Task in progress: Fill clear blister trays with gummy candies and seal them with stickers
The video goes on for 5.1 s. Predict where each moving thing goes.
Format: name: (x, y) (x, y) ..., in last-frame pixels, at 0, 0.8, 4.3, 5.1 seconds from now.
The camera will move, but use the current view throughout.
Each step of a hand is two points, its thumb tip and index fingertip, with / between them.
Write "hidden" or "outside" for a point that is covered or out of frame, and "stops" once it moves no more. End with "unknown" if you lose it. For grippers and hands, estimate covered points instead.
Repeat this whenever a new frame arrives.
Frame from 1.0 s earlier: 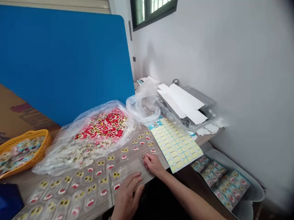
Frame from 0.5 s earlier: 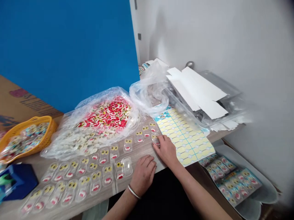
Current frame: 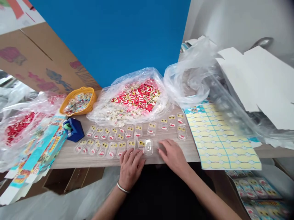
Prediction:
left hand: (142, 159)/(143, 153) (141, 157)/(141, 148) (188, 162)/(191, 164) (190, 163)/(191, 166)
right hand: (161, 148)/(160, 144) (146, 154)/(144, 146) (202, 120)/(202, 127) (204, 124)/(202, 126)

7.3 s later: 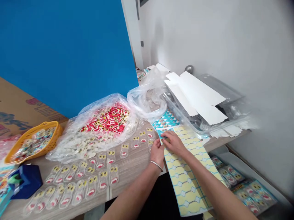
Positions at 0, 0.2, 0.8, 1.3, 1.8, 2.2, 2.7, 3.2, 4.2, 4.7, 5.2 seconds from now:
yellow sticker backing sheet with blue labels: (191, 171) (199, 172) (186, 148) (186, 146) (186, 146) (186, 146) (183, 145) (191, 163) (183, 154) (189, 143) (191, 143)
small white sticker scrap: (220, 133) (220, 133) (220, 133) (220, 133) (220, 133) (220, 133) (220, 133) (220, 133) (220, 133) (223, 137) (189, 147)
right hand: (164, 139)/(161, 137) (165, 139)/(162, 137) (157, 129)/(154, 127) (153, 135)/(149, 130) (154, 134)/(149, 128) (163, 142)/(158, 131) (189, 178)/(178, 161) (177, 161)/(170, 150) (224, 139)/(221, 138) (228, 138)/(227, 141) (198, 155)/(194, 153)

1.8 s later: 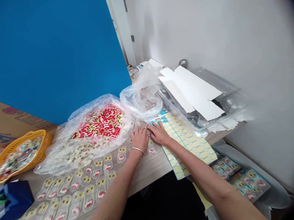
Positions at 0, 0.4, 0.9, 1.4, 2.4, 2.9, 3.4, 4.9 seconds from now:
yellow sticker backing sheet with blue labels: (185, 144) (185, 144) (182, 143) (191, 162) (182, 153) (188, 140) stops
small white sticker scrap: (216, 127) (216, 127) (216, 127) (216, 127) (216, 127) (221, 131) (189, 147) (160, 150)
left hand: (147, 135)/(148, 128) (146, 137)/(147, 132) (168, 158)/(166, 154) (168, 146)/(163, 141) (156, 130)/(150, 127) (177, 150)/(177, 141) (197, 154)/(190, 146) (164, 142)/(165, 144)
right hand: (151, 134)/(146, 128) (162, 142)/(156, 131) (190, 176)/(178, 162) (177, 162)/(169, 151) (222, 134)/(219, 133) (225, 132)/(225, 136) (198, 155)/(194, 153) (164, 156)/(162, 144)

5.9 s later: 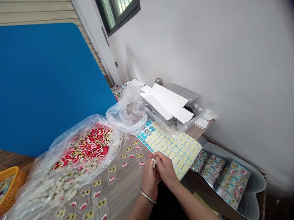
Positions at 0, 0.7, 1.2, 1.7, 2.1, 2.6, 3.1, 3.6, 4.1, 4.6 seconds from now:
yellow sticker backing sheet with blue labels: (171, 147) (171, 147) (171, 147) (171, 147) (171, 147) (169, 146) (169, 149) (173, 160) (177, 170) (176, 172)
small white sticker scrap: (154, 162) (153, 161) (154, 160) (161, 157) (173, 161) (191, 133) (189, 132) (189, 132) (189, 132) (189, 129)
right hand: (154, 155)/(149, 157) (155, 161)/(152, 164) (155, 160)/(154, 159) (158, 157)/(161, 160) (172, 161)/(173, 163) (195, 133)/(192, 136) (195, 162)/(195, 162) (201, 166)/(198, 163) (216, 161)/(216, 159) (191, 130)/(191, 130)

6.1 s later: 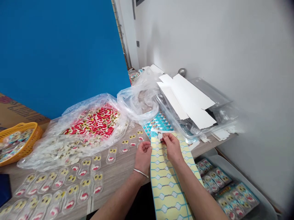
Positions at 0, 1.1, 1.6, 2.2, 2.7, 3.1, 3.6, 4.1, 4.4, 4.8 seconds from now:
clear blister tray with gummy eyes and mouth: (98, 183) (98, 183) (93, 188) (103, 187) (99, 188) (104, 186) (108, 186) (100, 208) outside (83, 203)
yellow sticker backing sheet with blue labels: (171, 176) (174, 167) stops
blue printed sealing sticker: (162, 133) (118, 159) (23, 217) (87, 181) (100, 198) (104, 189) (107, 185) (95, 210) outside (79, 201)
left hand: (154, 147)/(152, 144) (109, 172)/(110, 173) outside (74, 198)/(78, 198) (94, 201)/(94, 207) (98, 187)/(98, 181) (102, 184)/(102, 180) outside (86, 215)/(91, 216) (76, 200)/(83, 202)
right hand: (163, 134)/(161, 138) (130, 184)/(122, 177) (95, 201)/(94, 182) (106, 200)/(106, 181) (106, 193)/(108, 182) (110, 182)/(111, 179) (113, 179)/(111, 174) (105, 199)/(103, 195) (98, 208)/(99, 198) (88, 196)/(98, 195)

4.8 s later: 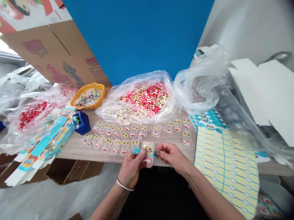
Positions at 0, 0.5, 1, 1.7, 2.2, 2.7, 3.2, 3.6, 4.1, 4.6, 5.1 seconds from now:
clear blister tray with gummy eyes and mouth: (147, 155) (164, 156) (162, 147) (162, 153) (153, 145) hidden hidden hidden hidden hidden hidden
yellow sticker backing sheet with blue labels: (225, 168) (225, 168) (225, 168) (225, 168) (225, 168) (218, 165) (212, 163) (212, 166) (218, 167) (218, 168) (214, 169)
blue printed sealing sticker: (145, 152) (161, 155) (158, 146) (161, 153) (152, 146) hidden hidden hidden hidden hidden hidden
left hand: (147, 151)/(146, 154) (163, 154)/(163, 157) (163, 145)/(159, 144) (167, 153)/(165, 149) (152, 141)/(150, 142) (95, 87)/(93, 87) (210, 135)/(208, 127) (209, 130)/(203, 122) (214, 130)/(212, 128) (215, 131)/(213, 129) (213, 138)/(218, 137)
right hand: (154, 152)/(156, 155) (165, 156)/(164, 153) (167, 147)/(165, 145) (165, 151)/(164, 152) (156, 147)/(155, 146) unknown

